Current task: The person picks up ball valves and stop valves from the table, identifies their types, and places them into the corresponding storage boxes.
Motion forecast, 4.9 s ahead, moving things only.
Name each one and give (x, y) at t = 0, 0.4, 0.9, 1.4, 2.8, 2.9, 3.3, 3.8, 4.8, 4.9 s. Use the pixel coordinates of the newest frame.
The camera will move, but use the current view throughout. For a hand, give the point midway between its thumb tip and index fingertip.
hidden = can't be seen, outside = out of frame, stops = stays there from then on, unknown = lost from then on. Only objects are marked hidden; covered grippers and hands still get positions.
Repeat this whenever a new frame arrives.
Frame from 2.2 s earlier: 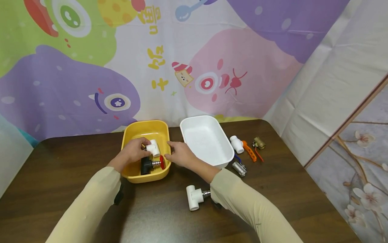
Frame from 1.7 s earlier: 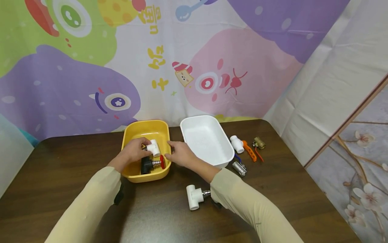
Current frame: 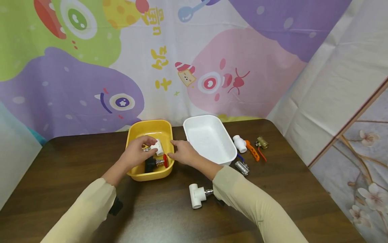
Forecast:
left hand: (157, 145) (160, 148) (171, 157) (180, 168) (198, 187) (199, 187) (201, 189) (203, 191) (202, 195) (201, 195)

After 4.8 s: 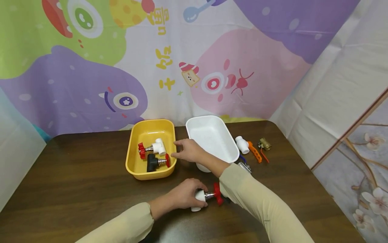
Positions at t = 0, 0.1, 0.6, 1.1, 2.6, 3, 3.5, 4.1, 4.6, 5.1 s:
white stop valve with red handwheel: (203, 196) (202, 197) (194, 196) (184, 194) (162, 167) (156, 152) (150, 142) (147, 134) (146, 131) (146, 130)
left hand: (204, 195) (203, 195) (195, 196) (187, 193) (166, 168) (159, 153) (154, 143) (150, 134) (149, 131) (149, 131)

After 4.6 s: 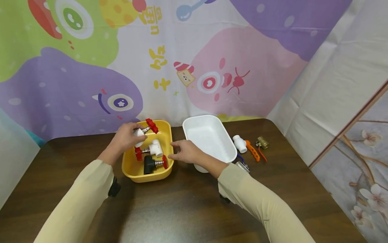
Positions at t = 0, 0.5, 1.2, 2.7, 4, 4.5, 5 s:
left hand: (145, 132) (145, 133) (147, 131) (149, 137) (150, 140) stops

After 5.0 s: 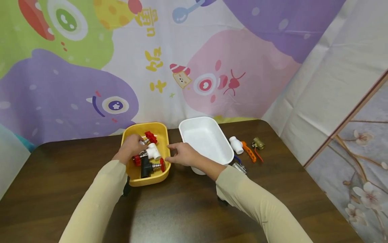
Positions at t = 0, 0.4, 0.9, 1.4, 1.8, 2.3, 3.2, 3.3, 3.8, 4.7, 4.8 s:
left hand: (146, 143) (146, 143) (146, 144) (146, 143) (146, 143) (144, 142) (150, 136) (152, 136) (160, 137) (173, 141) (174, 141)
right hand: (166, 151) (166, 151) (166, 151) (166, 151) (166, 151) (166, 151) (166, 149) (167, 148) (174, 143) (191, 134) (194, 133)

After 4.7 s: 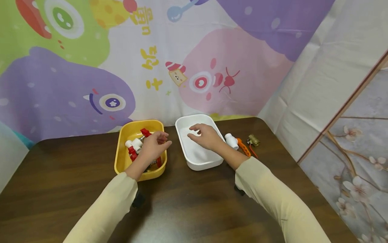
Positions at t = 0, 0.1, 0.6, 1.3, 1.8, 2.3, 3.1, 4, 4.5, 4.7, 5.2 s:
left hand: (169, 138) (170, 138) (175, 139) (181, 141) stops
right hand: (187, 131) (190, 131) (201, 129) (217, 130) (223, 133) (229, 136) (229, 139) (227, 140) (227, 139) (227, 137) (227, 135)

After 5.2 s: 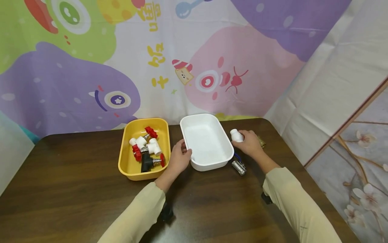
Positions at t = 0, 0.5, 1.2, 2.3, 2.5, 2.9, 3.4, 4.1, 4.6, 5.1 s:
white ball valve with orange handle: (238, 136) (238, 134) (237, 130) (230, 126) (229, 126) (226, 126) (223, 126) (217, 128) (214, 129) (211, 129)
right hand: (232, 136) (232, 135) (231, 130) (224, 127) (223, 127) (220, 127) (217, 127) (212, 128) (208, 130) (206, 130)

